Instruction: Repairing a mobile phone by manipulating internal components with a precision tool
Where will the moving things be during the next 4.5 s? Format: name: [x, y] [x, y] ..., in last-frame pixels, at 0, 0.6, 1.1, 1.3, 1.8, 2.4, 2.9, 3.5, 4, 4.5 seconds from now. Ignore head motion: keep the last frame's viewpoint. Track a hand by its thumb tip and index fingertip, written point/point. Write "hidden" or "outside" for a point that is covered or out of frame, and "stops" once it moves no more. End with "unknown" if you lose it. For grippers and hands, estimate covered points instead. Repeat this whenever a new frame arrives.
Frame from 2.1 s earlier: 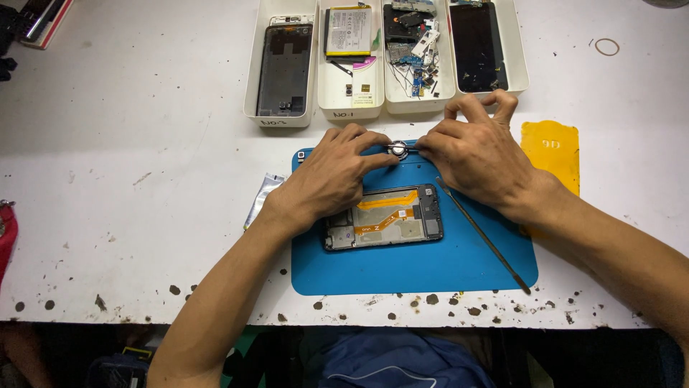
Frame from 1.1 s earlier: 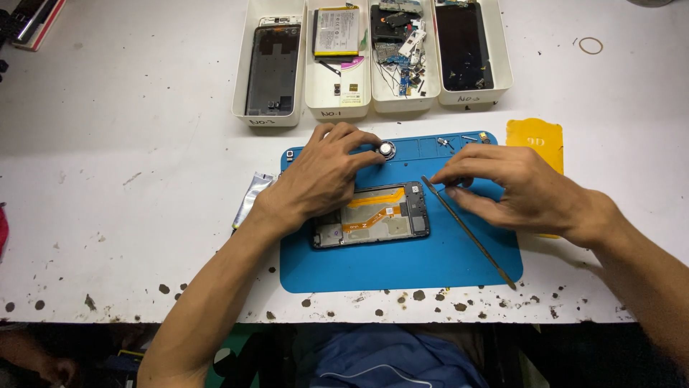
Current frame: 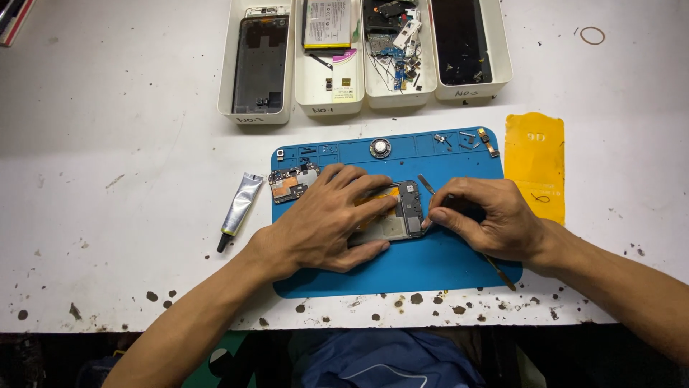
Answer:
small precision screwdriver: [452, 204] [446, 224] [453, 228] [452, 229] [450, 230] [444, 228] [439, 226] hidden hidden hidden
right hand: [433, 208]/[430, 209] [426, 231]/[424, 227] [431, 228]/[424, 223] [433, 230]/[422, 226] [432, 227]/[424, 226] [429, 235]/[424, 229] [437, 232]/[428, 222] [435, 229]/[423, 231] stops

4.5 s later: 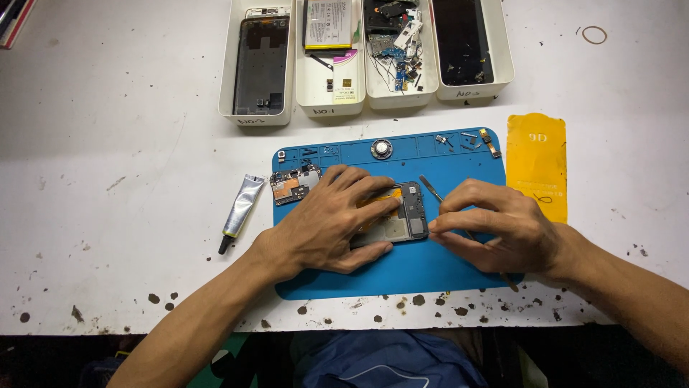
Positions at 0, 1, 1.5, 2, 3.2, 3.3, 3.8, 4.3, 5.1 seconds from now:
right hand: [437, 229]/[428, 230] [436, 232]/[427, 231] [446, 228]/[435, 221] [441, 225]/[432, 218] [423, 236]/[414, 236] stops

